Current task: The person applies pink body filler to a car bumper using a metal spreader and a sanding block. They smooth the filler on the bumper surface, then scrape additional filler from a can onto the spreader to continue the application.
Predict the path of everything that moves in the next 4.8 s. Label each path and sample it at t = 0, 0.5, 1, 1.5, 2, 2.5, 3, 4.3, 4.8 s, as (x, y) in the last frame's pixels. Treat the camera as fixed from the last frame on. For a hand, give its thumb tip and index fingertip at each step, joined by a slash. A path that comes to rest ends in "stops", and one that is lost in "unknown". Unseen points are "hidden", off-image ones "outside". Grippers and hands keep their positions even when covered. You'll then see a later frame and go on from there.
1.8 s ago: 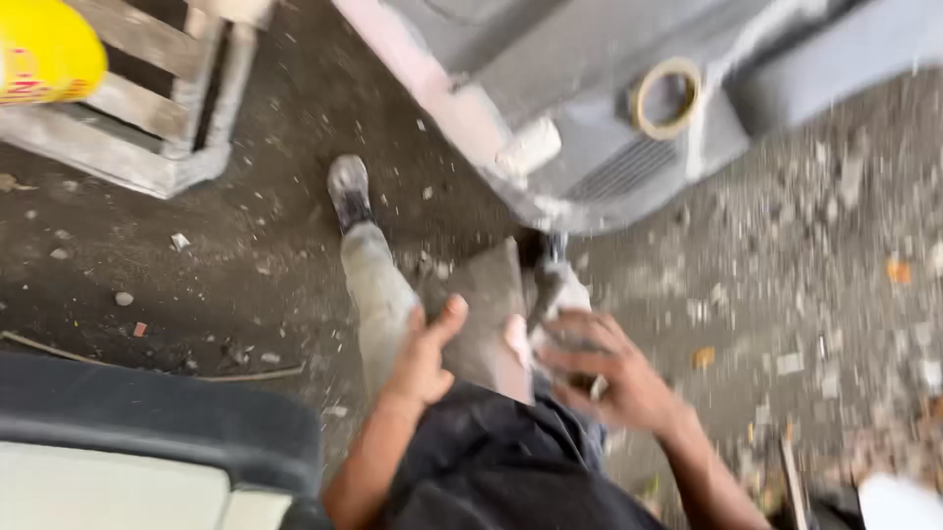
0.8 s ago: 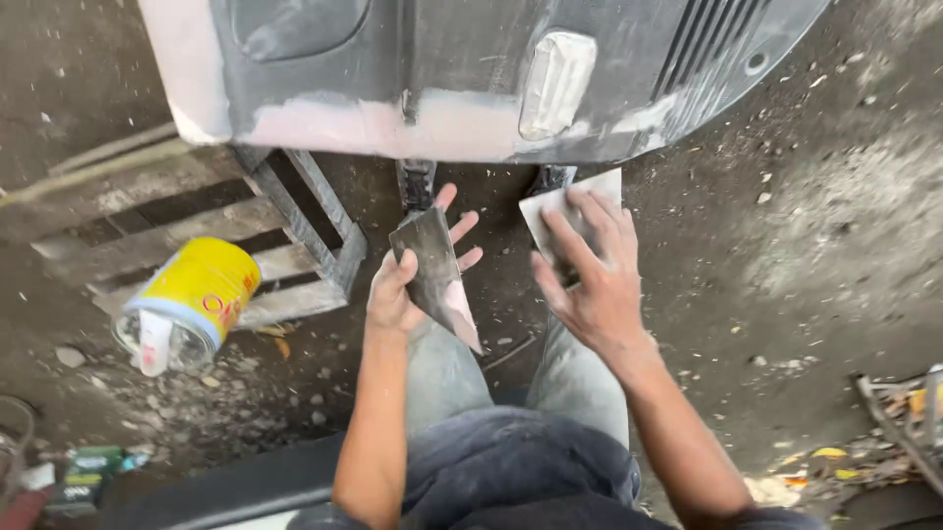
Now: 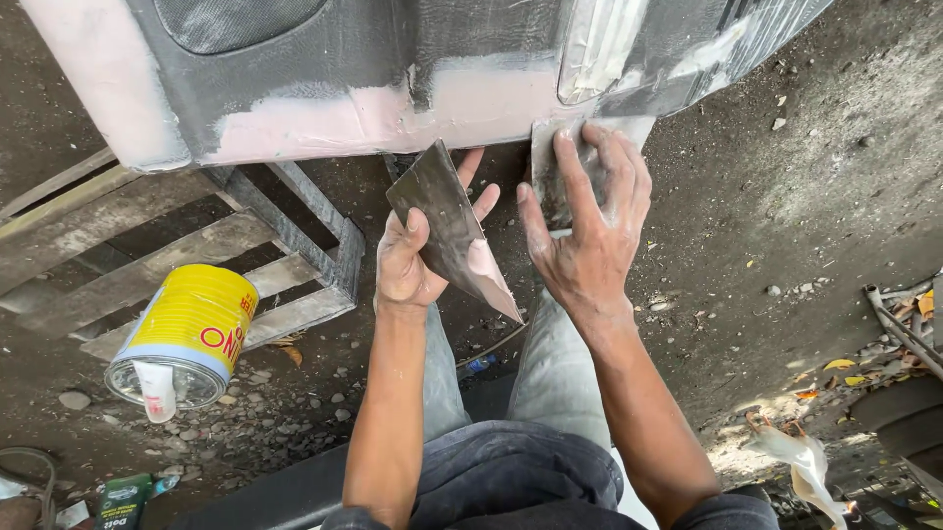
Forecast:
dark metal spreader plate: (446, 228) (442, 221) (442, 216) (443, 218) (467, 244) (418, 233) (428, 215) (413, 205) (413, 207)
light metal spreader blade: (586, 166) (586, 156) (570, 175) (613, 134) (606, 234) (595, 186) (577, 178) (656, 105) (648, 90)
left hand: (416, 216)/(442, 153) (409, 208)/(435, 146) (408, 208)/(431, 147) (409, 207)/(430, 146) (449, 237)/(461, 235) (387, 226)/(416, 166) (390, 218)/(408, 187) (379, 209)/(393, 156) (379, 211)/(393, 159)
right hand: (528, 191)/(562, 136) (522, 180)/(572, 121) (512, 200)/(556, 141) (557, 186)/(584, 127) (590, 300)/(569, 258) (554, 236)/(567, 185) (529, 213)/(549, 165) (607, 174)/(617, 113) (603, 163)/(606, 103)

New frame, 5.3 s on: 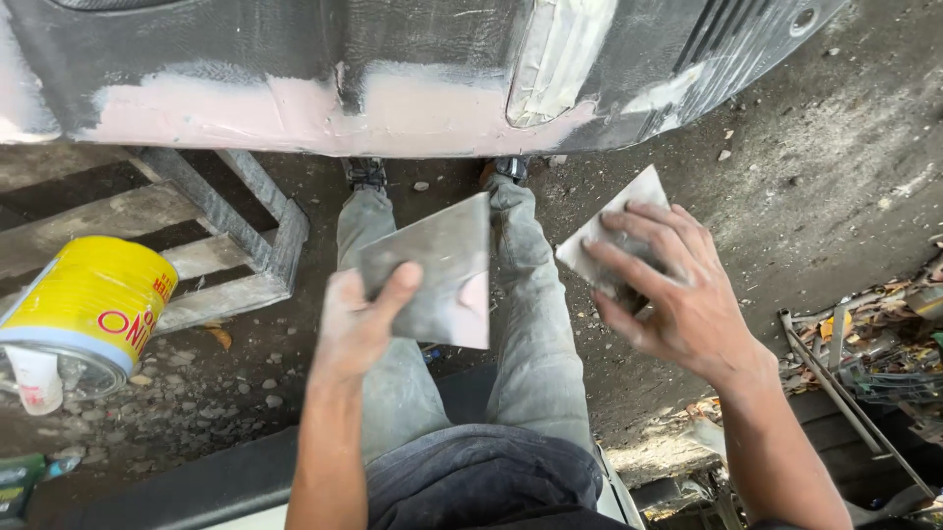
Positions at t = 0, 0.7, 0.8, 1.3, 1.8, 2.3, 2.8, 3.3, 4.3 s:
dark metal spreader plate: (436, 272) (450, 213) (457, 210) (450, 209) (475, 248) (397, 237) (406, 232) (497, 304) (597, 282)
light metal spreader blade: (622, 236) (655, 130) (649, 99) (621, 80) (642, 218) (608, 199) (590, 142) (572, 327) (716, 263)
left hand: (414, 272)/(424, 265) (416, 217)/(420, 170) (425, 215)/(428, 163) (416, 214)/(421, 162) (451, 257)/(467, 240) (357, 239)/(379, 184) (366, 234)/(383, 200) (462, 274)/(490, 273) (579, 267)/(587, 255)
right hand: (594, 299)/(588, 245) (619, 211)/(613, 154) (617, 184)/(600, 128) (593, 165)/(575, 112) (624, 280)/(609, 232) (568, 256)/(576, 214) (552, 202)/(556, 152) (569, 382)/(548, 343) (714, 325)/(681, 293)

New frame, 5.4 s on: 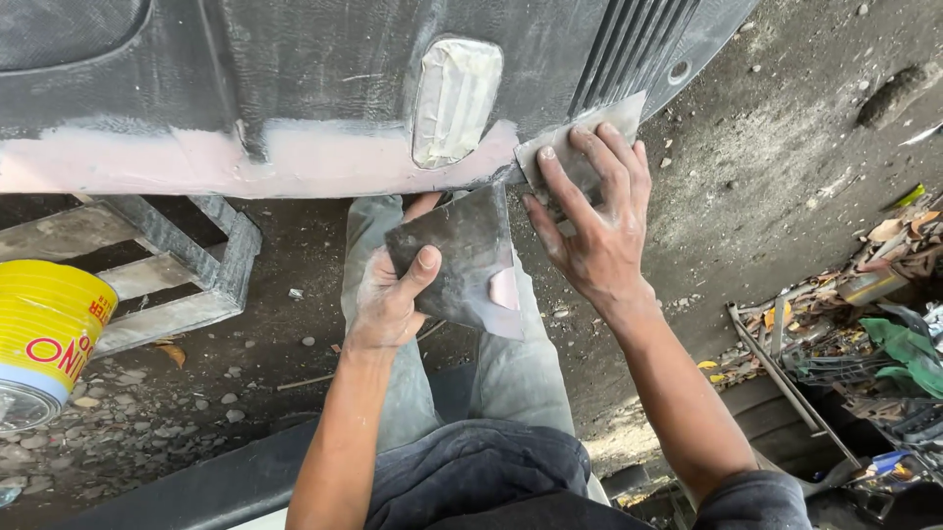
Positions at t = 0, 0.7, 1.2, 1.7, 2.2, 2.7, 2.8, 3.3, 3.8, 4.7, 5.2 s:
dark metal spreader plate: (463, 261) (462, 281) (454, 285) (396, 255) (395, 256) (446, 300) (428, 320) (416, 289) (488, 296) (479, 289) (494, 243)
light metal spreader blade: (581, 152) (545, 312) (529, 284) (546, 177) (536, 204) (501, 341) (537, 316) (557, 229) (536, 323) (603, 229) (604, 140)
left hand: (431, 253)/(439, 198) (436, 281)/(438, 296) (442, 278)/(447, 272) (358, 255)/(372, 221) (358, 255)/(371, 211) (422, 294)/(439, 281) (392, 305)/(417, 288) (397, 288)/(409, 286) (475, 320)/(478, 294) (461, 280)/(456, 224) (464, 238)/(471, 193)
right hand: (529, 203)/(545, 157) (543, 390)/(538, 333) (540, 357)/(497, 321) (500, 222)/(516, 166) (492, 245)/(505, 191) (499, 419)/(490, 359) (524, 375)/(507, 331) (536, 284)/(537, 236) (528, 378)/(510, 334) (576, 285)/(576, 236) (560, 194)/(574, 140)

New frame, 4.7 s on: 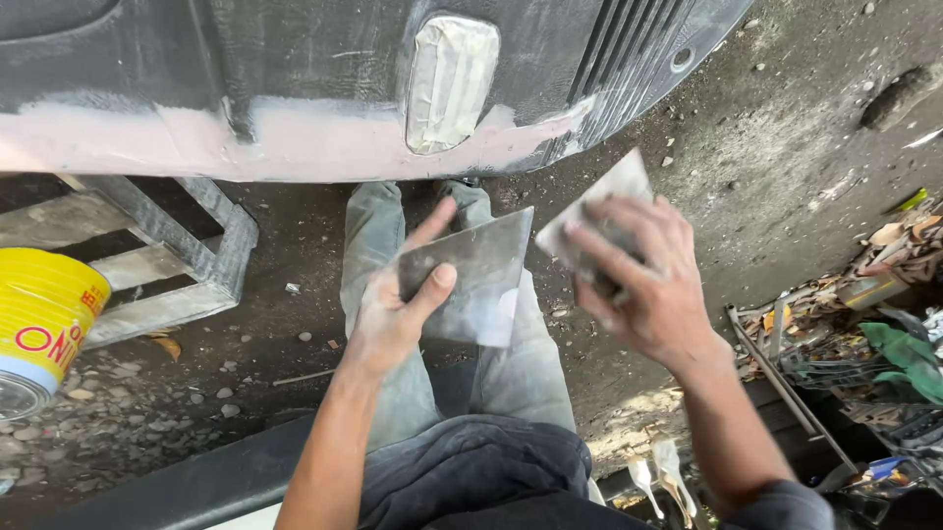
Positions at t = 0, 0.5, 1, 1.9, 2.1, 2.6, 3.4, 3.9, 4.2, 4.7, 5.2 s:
dark metal spreader plate: (471, 280) (488, 234) (487, 241) (446, 264) (468, 250) (465, 247) (525, 274) (489, 292) (502, 284) (488, 235) (494, 235)
light metal spreader blade: (600, 221) (603, 129) (599, 135) (594, 203) (578, 123) (623, 123) (585, 268) (598, 282) (579, 283) (629, 114) (616, 110)
left hand: (452, 270)/(449, 214) (457, 227)/(466, 182) (458, 230)/(465, 182) (414, 256)/(439, 199) (435, 242)/(448, 187) (431, 240)/(447, 186) (512, 291)/(507, 290) (461, 277)/(476, 268) (489, 278)/(487, 271) (459, 231)/(465, 189) (469, 227)/(475, 182)
right hand: (572, 278)/(572, 228) (556, 184)/(571, 127) (549, 191)/(562, 138) (576, 262)/(551, 230) (564, 205)/(520, 167) (611, 194)/(577, 163) (561, 339)/(547, 292) (583, 354)/(569, 320) (589, 357)/(546, 328) (592, 188)/(598, 127) (571, 172)/(587, 114)

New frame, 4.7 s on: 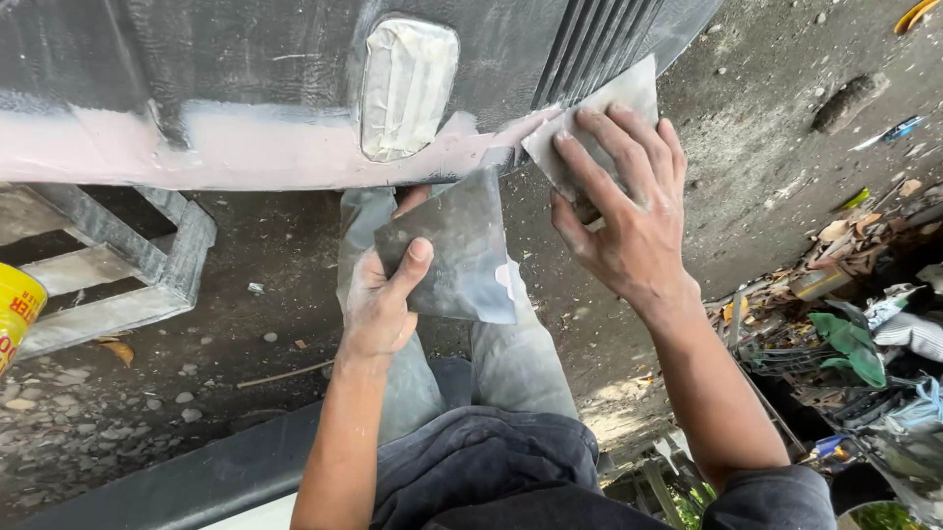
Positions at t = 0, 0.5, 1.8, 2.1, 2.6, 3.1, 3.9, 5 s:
dark metal spreader plate: (452, 249) (458, 251) (450, 251) (449, 257) (440, 253) (446, 302) (438, 247) (435, 248)
light metal spreader blade: (592, 130) (579, 125) (580, 126) (571, 146) (576, 187) (534, 313) (572, 139) (574, 179)
left hand: (422, 246)/(429, 201) (432, 244)/(439, 195) (419, 249)/(433, 196) (412, 250)/(430, 193) (412, 249)/(430, 199) (412, 295)/(427, 274) (404, 241)/(423, 200) (404, 245)/(426, 197)
right hand: (557, 201)/(561, 142) (536, 186)/(550, 129) (539, 187)/(557, 125) (532, 204)/(542, 147) (549, 235)/(544, 184) (526, 380)/(511, 330) (563, 210)/(530, 173) (522, 223)/(540, 175)

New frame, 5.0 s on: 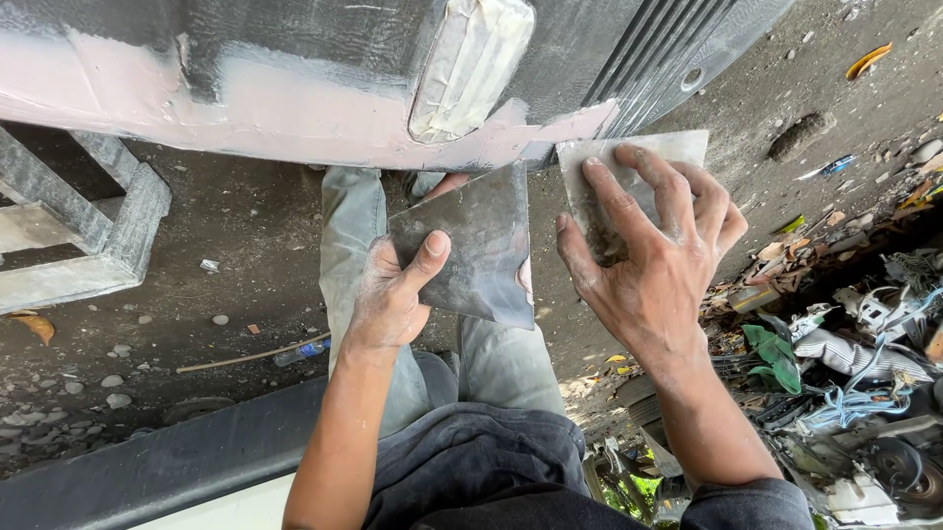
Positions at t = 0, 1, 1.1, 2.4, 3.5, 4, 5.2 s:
dark metal spreader plate: (469, 244) (484, 313) (582, 327) (471, 257) (470, 276) (481, 242) (514, 277)
light metal spreader blade: (626, 187) (608, 334) (609, 346) (620, 195) (550, 318) (629, 165) (530, 314)
left hand: (442, 239)/(459, 188) (470, 311)/(476, 318) (572, 351)/(573, 322) (456, 254)/(437, 188) (444, 267)/(452, 252) (453, 235)/(458, 200) (509, 290)/(498, 266)
right hand: (564, 226)/(592, 179) (590, 399)/(586, 347) (586, 402)/(592, 344) (569, 236)/(598, 193) (546, 379)/(541, 321) (573, 208)/(615, 150) (520, 361)/(513, 309)

